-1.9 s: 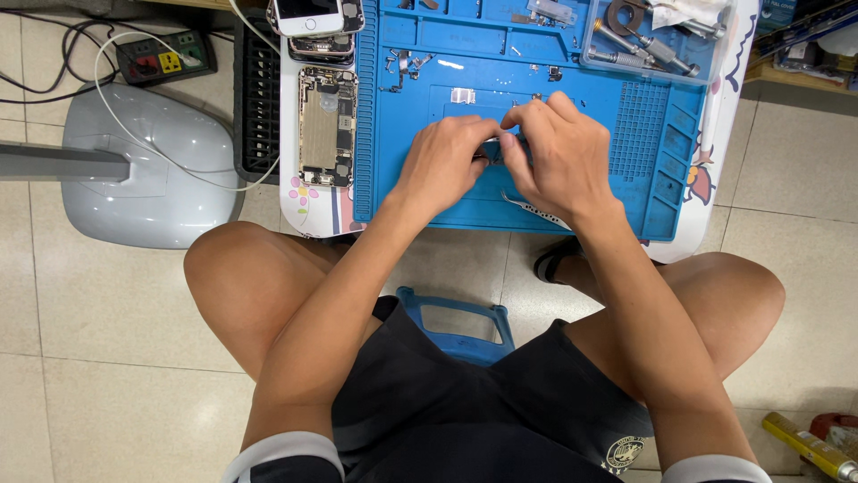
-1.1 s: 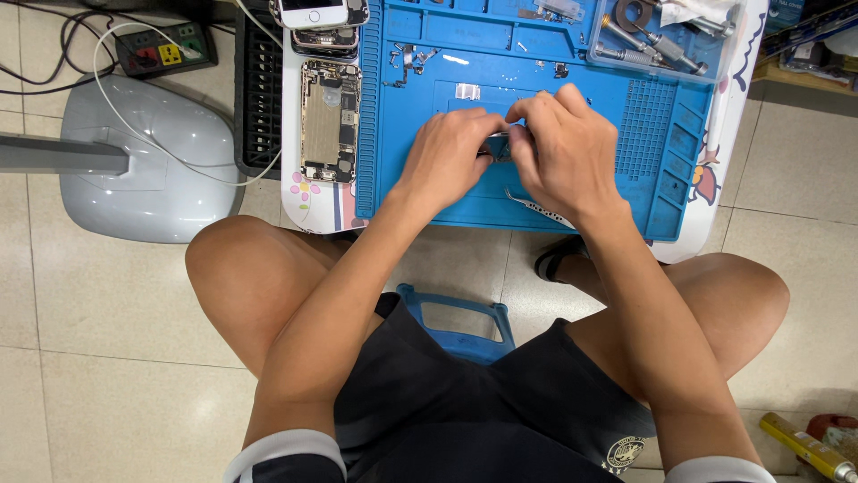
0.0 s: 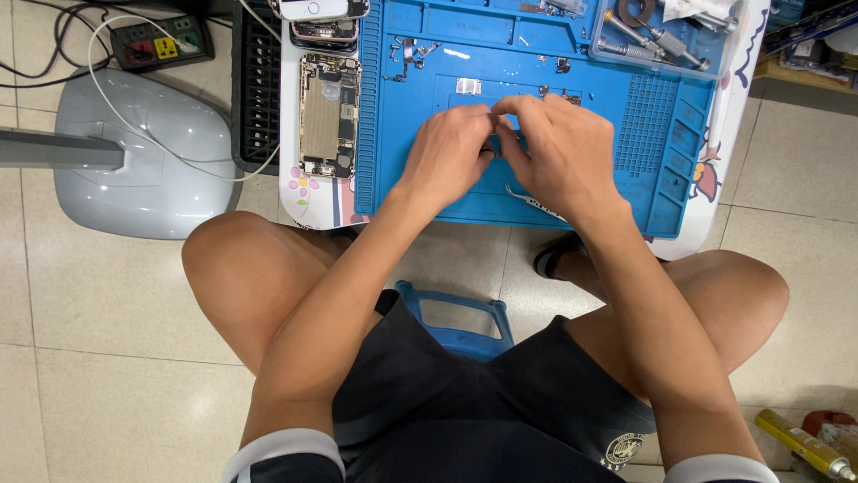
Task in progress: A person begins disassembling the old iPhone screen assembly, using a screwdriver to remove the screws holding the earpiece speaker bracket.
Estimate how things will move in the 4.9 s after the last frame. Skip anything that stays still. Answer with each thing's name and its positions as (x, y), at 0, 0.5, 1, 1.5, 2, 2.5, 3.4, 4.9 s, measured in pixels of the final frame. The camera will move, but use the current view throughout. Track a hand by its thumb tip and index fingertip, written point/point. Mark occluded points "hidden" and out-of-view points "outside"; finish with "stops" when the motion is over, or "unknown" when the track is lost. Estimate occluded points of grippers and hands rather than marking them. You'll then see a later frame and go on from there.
silver iPhone back housing: (497, 140) (499, 140) (507, 142) (518, 146) (520, 146) (520, 143) (523, 143) (510, 156)
light blue precision screwdriver: hidden hidden (543, 134) (642, 128) (696, 94) (684, 98) (675, 93) (671, 112)
left hand: (483, 148)/(484, 147) (484, 150)/(488, 144) (491, 155)/(507, 134) (492, 157)/(504, 142) (495, 151)/(502, 141) (501, 151)/(501, 139) (501, 156)/(500, 140) (494, 167)/(505, 141)
right hand: (505, 124)/(505, 112) (514, 127)/(515, 110) (529, 124)/(529, 111) (673, 99)/(672, 89) (722, 86)/(715, 98) (670, 99)/(679, 111) (660, 110)/(687, 95) (550, 153)/(545, 155)

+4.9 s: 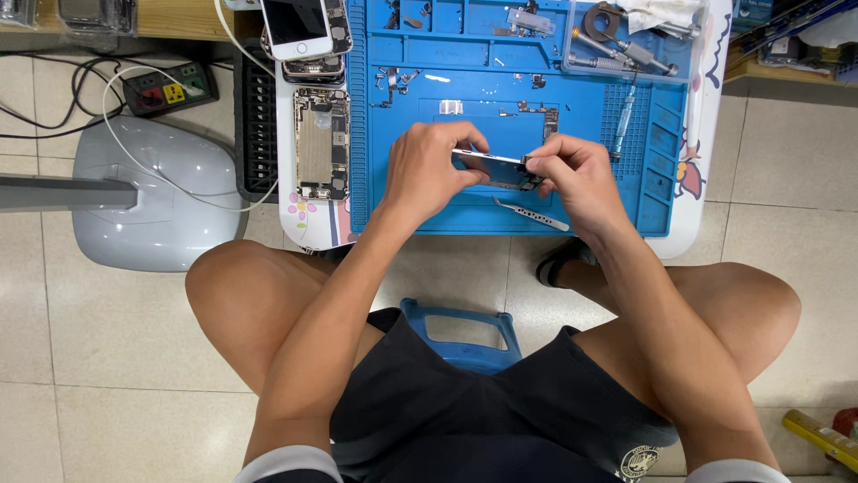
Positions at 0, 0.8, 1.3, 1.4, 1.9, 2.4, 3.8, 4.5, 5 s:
silver iPhone back housing: (493, 169) (493, 117) (484, 116) (484, 130) (484, 155) stops
curved metal tweezers: (532, 215) (532, 215) (524, 211) (519, 211) (586, 120) (583, 96) (524, 67) (530, 67) (532, 67)
left hand: (479, 180)/(486, 155) (492, 138)/(494, 137) (459, 125)/(465, 139) (463, 135)/(473, 136) (466, 157)/(480, 149) (457, 179)/(482, 143) (453, 179)/(469, 146) (450, 179)/(469, 152) (470, 177)/(474, 146)
right hand: (531, 164)/(527, 166) (536, 148)/(539, 143) (530, 223)/(531, 212) (530, 218)/(532, 214) (585, 130)/(583, 125) (588, 101)/(578, 94) (524, 70)/(525, 63) (527, 65)/(529, 63) (535, 68)/(536, 64)

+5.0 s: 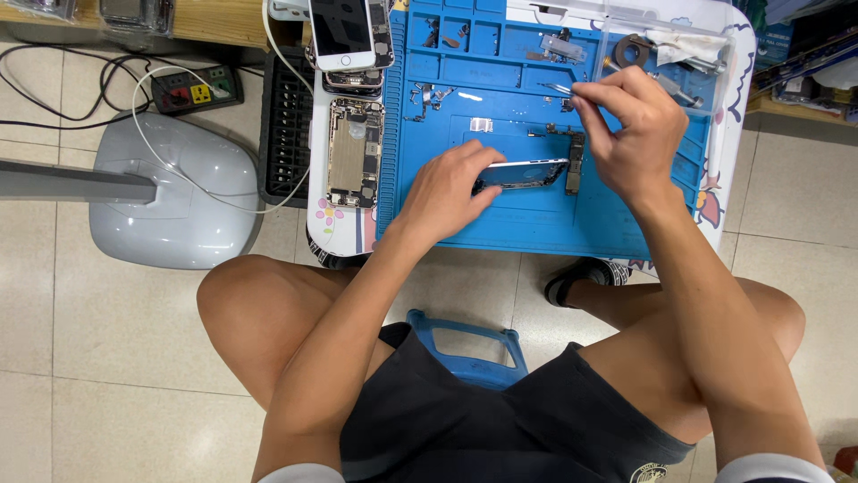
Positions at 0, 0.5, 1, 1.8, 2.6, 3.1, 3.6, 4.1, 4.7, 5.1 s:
curved metal tweezers: (568, 91) (566, 203) (542, 207) (544, 214) (542, 214) (550, 209) (567, 206) (562, 207) (560, 202) (557, 200)
tiny silver metal bracket: hidden hidden hidden hidden (513, 209) (519, 206) (535, 197) stops
left hand: (499, 193)/(505, 163) (489, 187)/(503, 168) (490, 187)/(501, 168) (487, 187)/(499, 168) (488, 186)/(498, 168) (488, 187)/(500, 170) (487, 187)/(499, 169) (486, 187)/(500, 170) (484, 189)/(501, 167) (480, 191)/(501, 165)
right hand: (573, 93)/(574, 88) (578, 203)/(573, 207) (557, 213)/(555, 217) (550, 217)/(550, 217) (545, 216)/(547, 216) (554, 210)/(553, 210) (572, 206)/(569, 204) (562, 208)/(556, 208) (570, 204)/(565, 202) (568, 200)/(563, 203)

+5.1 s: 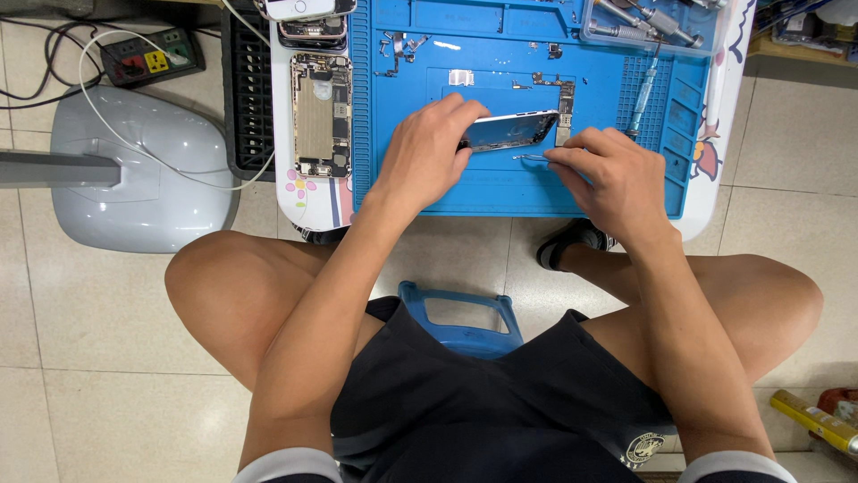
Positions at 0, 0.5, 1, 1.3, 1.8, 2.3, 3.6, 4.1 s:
curved metal tweezers: (546, 158) (544, 157) (506, 157) (499, 157) (497, 157) (498, 158) (523, 168) (511, 159)
left hand: (462, 153)/(483, 122) (459, 156)/(483, 121) (457, 163)/(484, 123) (457, 162)/(484, 124) (462, 155)/(484, 131) (466, 151)/(480, 134) (470, 155)/(480, 144) (473, 154)/(481, 147)
right hand: (557, 158)/(552, 162) (556, 160)/(551, 162) (520, 156)/(508, 159) (515, 158)/(504, 158) (513, 166)/(501, 158) (512, 163)/(504, 159) (522, 168)/(519, 166) (521, 160)/(514, 162)

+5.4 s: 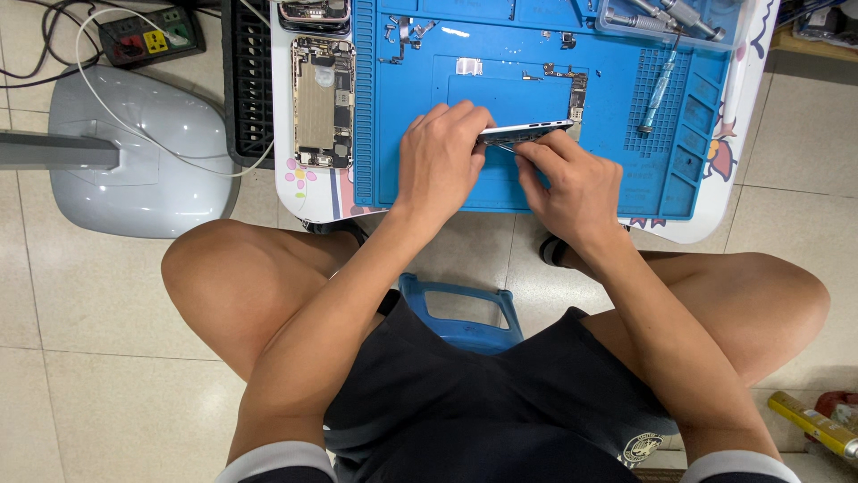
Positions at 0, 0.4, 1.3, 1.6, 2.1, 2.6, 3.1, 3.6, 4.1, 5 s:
silver iPhone back housing: (517, 134) (518, 133) (516, 134) (516, 131) (521, 130) (526, 133) (523, 132) (532, 132) stops
light blue precision screwdriver: (657, 94) (657, 94) (657, 94) (657, 94) (682, 80) (674, 93) (612, 141) (604, 148) stops
curved metal tweezers: (516, 150) (535, 155) (537, 179) stops
left hand: (477, 148)/(487, 139) (476, 147)/(487, 138) (477, 152)/(488, 135) (501, 150)/(490, 130) (499, 136)/(502, 132) (507, 138)/(511, 134) (504, 143)/(509, 126) (531, 100)/(527, 92) (564, 8)/(560, 7) (561, 22)/(565, 1)
right hand: (524, 155)/(520, 155) (533, 155)/(529, 150) (569, 149)/(571, 145) (647, 98)/(690, 76) (675, 101)/(677, 64) (697, 88)/(648, 80) (570, 120)/(572, 111) (574, 126)/(571, 121) (568, 131)/(569, 136) (569, 129)/(570, 133)

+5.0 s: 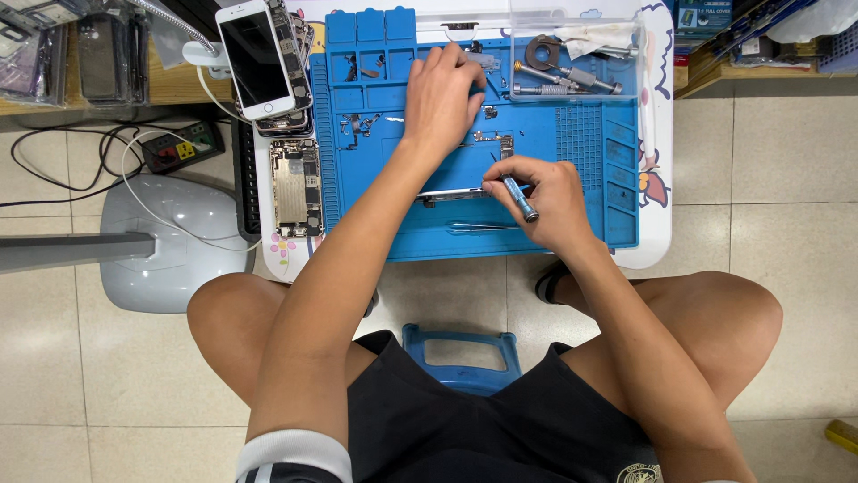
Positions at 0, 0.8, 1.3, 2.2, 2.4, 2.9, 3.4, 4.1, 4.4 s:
light blue precision screwdriver: (517, 196) (517, 197) (516, 199) (514, 195) (512, 194) (534, 162) (518, 153) (522, 150) (525, 149)
left hand: (484, 99)/(482, 84) (478, 84)/(479, 84) (473, 76)/(473, 79) (468, 131)/(468, 142) (443, 157)/(449, 165) (458, 170)/(456, 175) (453, 163)/(453, 165) (457, 164)/(457, 167) (461, 168)/(457, 156)
right hand: (485, 185)/(487, 188) (484, 185)/(486, 190) (484, 186)/(487, 193) (491, 187)/(484, 184) (489, 182)/(483, 181) (493, 152)/(484, 144) (496, 138)/(486, 157) (501, 138)/(493, 157) (506, 135)/(496, 154)

